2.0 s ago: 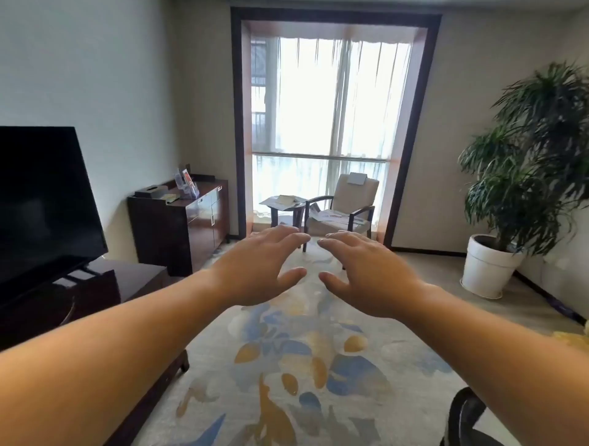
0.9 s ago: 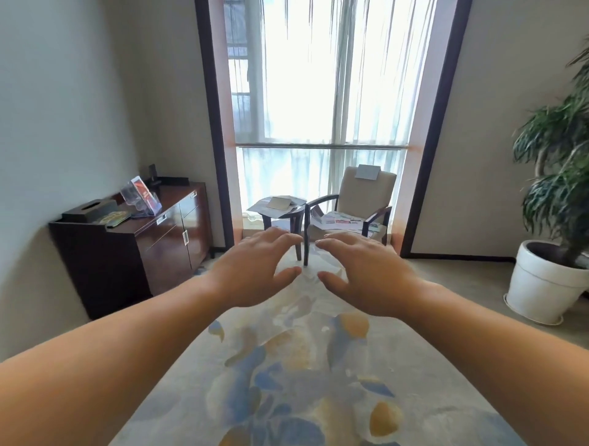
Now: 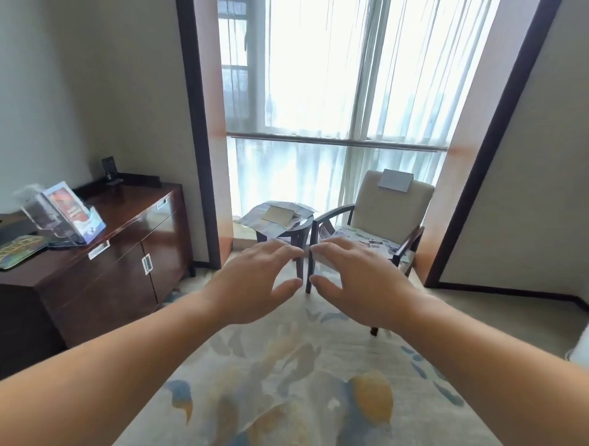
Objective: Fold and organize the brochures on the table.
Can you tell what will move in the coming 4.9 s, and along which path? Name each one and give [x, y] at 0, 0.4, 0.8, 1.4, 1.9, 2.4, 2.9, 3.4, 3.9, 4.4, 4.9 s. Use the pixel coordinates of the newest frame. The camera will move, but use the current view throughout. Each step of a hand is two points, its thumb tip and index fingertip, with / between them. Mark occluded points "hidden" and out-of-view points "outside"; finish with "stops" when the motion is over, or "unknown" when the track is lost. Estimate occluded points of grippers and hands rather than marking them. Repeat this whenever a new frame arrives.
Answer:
cream booklet with food illustration: [279, 215] [279, 215] [279, 215] [279, 215] [279, 215] [279, 215] [279, 215] [279, 215] [286, 210] [288, 192] [294, 187]
left hand: [302, 280]/[303, 249] [316, 212]/[314, 198] [302, 189]/[302, 181] [293, 171]/[293, 166] [294, 166]/[294, 164] [286, 174]/[286, 173] [285, 188]/[285, 188] [284, 211]/[287, 208] [282, 212]/[284, 212] [284, 194]/[287, 194] [287, 189]/[286, 190]
right hand: [309, 274]/[305, 246] [321, 208]/[319, 197] [305, 186]/[303, 179] [297, 169]/[296, 164] [296, 165]/[294, 162] [287, 173]/[287, 173] [288, 187]/[287, 187] [287, 204]/[287, 205] [287, 207]/[287, 208] [290, 192]/[290, 196] [299, 198]/[300, 199]

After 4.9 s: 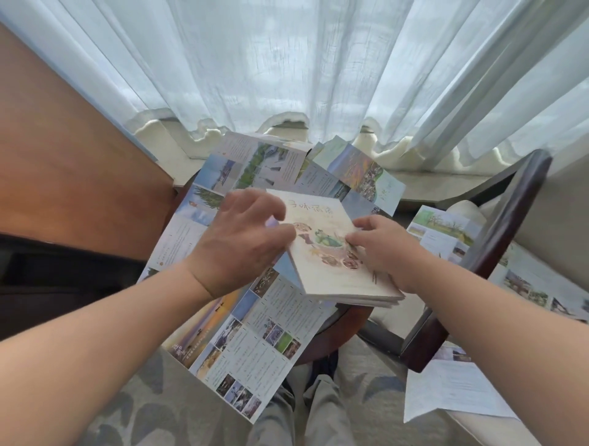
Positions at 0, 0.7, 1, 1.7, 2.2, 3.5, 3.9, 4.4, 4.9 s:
cream booklet with food illustration: [329, 248] [346, 260] [353, 245] [312, 232] hidden hidden hidden hidden hidden
green brochure with landscape cover: [281, 290] [281, 290] [281, 290] [285, 243] [252, 251] hidden hidden hidden hidden
left hand: [288, 233]/[281, 233] [309, 281]/[309, 264] [323, 291]/[333, 261] [253, 259]/[246, 244] [247, 254]/[242, 264] [236, 137]/[216, 112] [226, 118]/[222, 131] [228, 125]/[236, 124] [283, 144]/[284, 136]
right hand: [346, 234]/[348, 221] [350, 285]/[360, 260] [344, 290]/[349, 242] [299, 310]/[296, 265] [278, 306]/[286, 260] [278, 180]/[260, 191] [306, 133]/[290, 135] [302, 135]/[292, 140] [305, 125]/[282, 117]

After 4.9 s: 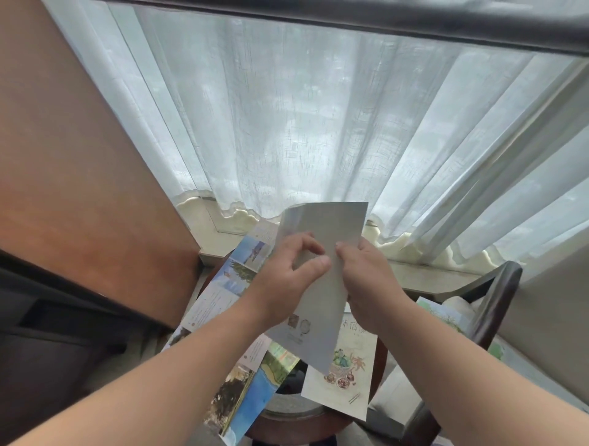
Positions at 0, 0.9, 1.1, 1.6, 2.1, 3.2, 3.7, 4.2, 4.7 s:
green brochure with landscape cover: [320, 280] [311, 258] [311, 261] [314, 270] [328, 286] [345, 359] [345, 357] stops
left hand: [328, 259]/[325, 250] [295, 241]/[286, 225] [301, 247]/[287, 232] [292, 253]/[293, 236] [330, 262]/[316, 241] [335, 341]/[322, 312] [355, 354]/[352, 318] [359, 369]/[349, 334] [374, 409]/[362, 357]
right hand: [336, 243]/[322, 236] [334, 249]/[329, 236] [333, 250]/[326, 237] [332, 261]/[327, 248] [336, 268]/[323, 245] [353, 364]/[364, 330] [356, 361]/[360, 318] [357, 370]/[361, 317] [365, 369]/[362, 318]

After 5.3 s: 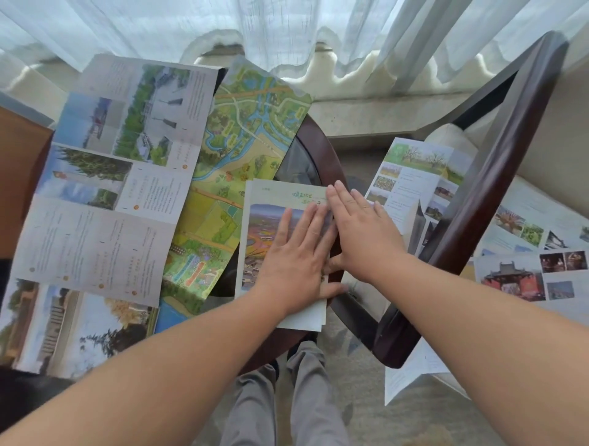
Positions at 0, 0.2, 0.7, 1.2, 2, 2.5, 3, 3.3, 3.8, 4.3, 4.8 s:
green brochure with landscape cover: [283, 253] [285, 251] [285, 256] [284, 255] [267, 277] stops
pink brochure with red monument cover: [112, 213] [112, 213] [112, 213] [112, 213] [155, 208] [127, 196] [82, 207] [73, 168] [42, 128] [86, 154] [135, 155]
left hand: [348, 280]/[330, 213] [342, 304]/[324, 241] [292, 272]/[269, 208] [330, 344]/[317, 278] [51, 303]/outside outside outside outside unknown
right hand: [324, 257]/[331, 181] [324, 257]/[332, 181] [320, 267]/[331, 182] [321, 266]/[333, 182] [133, 335]/[112, 267] outside outside outside outside outside outside

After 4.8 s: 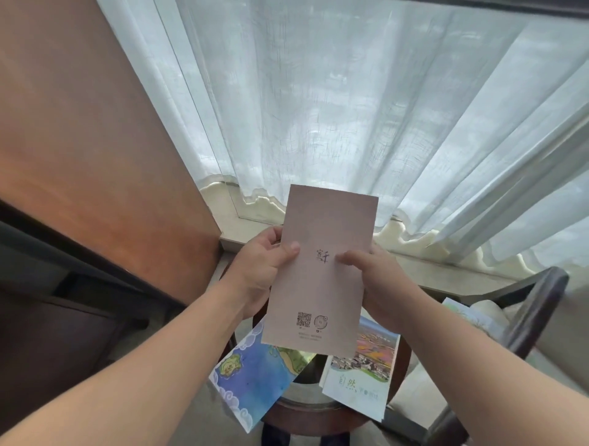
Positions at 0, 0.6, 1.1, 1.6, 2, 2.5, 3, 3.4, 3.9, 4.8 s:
pink brochure with red monument cover: [320, 269] [373, 292] [371, 354] [366, 352] [363, 353] stops
illustrated green and blue map: [267, 366] [267, 366] [267, 366] [267, 366] [267, 366] [267, 366] [267, 366] [267, 366] [267, 366] [300, 279]
left hand: [297, 244]/[299, 236] [392, 308]/[389, 287] [350, 331]/[348, 325] [349, 331]/[346, 322] [347, 334]/[343, 321] [390, 338]/[379, 304] [392, 389]/[381, 339] [385, 391]/[373, 345] [353, 399]/[349, 359] [281, 259]/[279, 257]
right hand: [336, 258]/[330, 241] [386, 279]/[377, 273] [396, 341]/[400, 327] [383, 347]/[396, 322] [385, 353]/[394, 309] [389, 345]/[392, 308] [387, 350]/[393, 308] [385, 354]/[394, 308] [384, 356]/[393, 309] [310, 293]/[306, 302]

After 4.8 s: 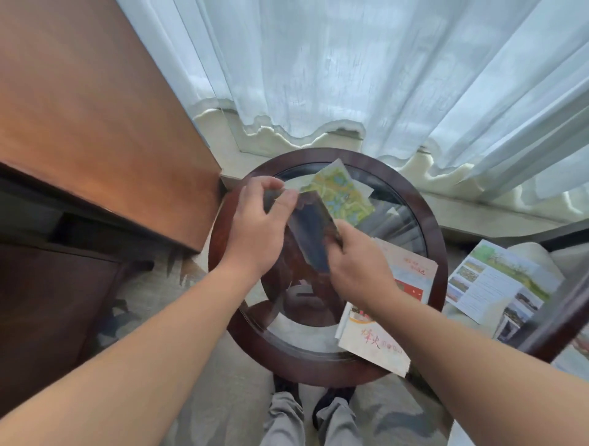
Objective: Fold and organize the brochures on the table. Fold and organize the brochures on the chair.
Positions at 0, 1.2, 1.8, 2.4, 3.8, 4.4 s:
illustrated green and blue map: [318, 216] [295, 234] [295, 234] [293, 235] [287, 231] [287, 231]
left hand: [290, 190]/[287, 188] [273, 235]/[257, 203] [292, 232]/[274, 197] [287, 259]/[267, 222] outside outside
right hand: [329, 235]/[324, 247] [319, 255]/[330, 210] [317, 259]/[316, 204] [323, 265]/[317, 205] outside outside

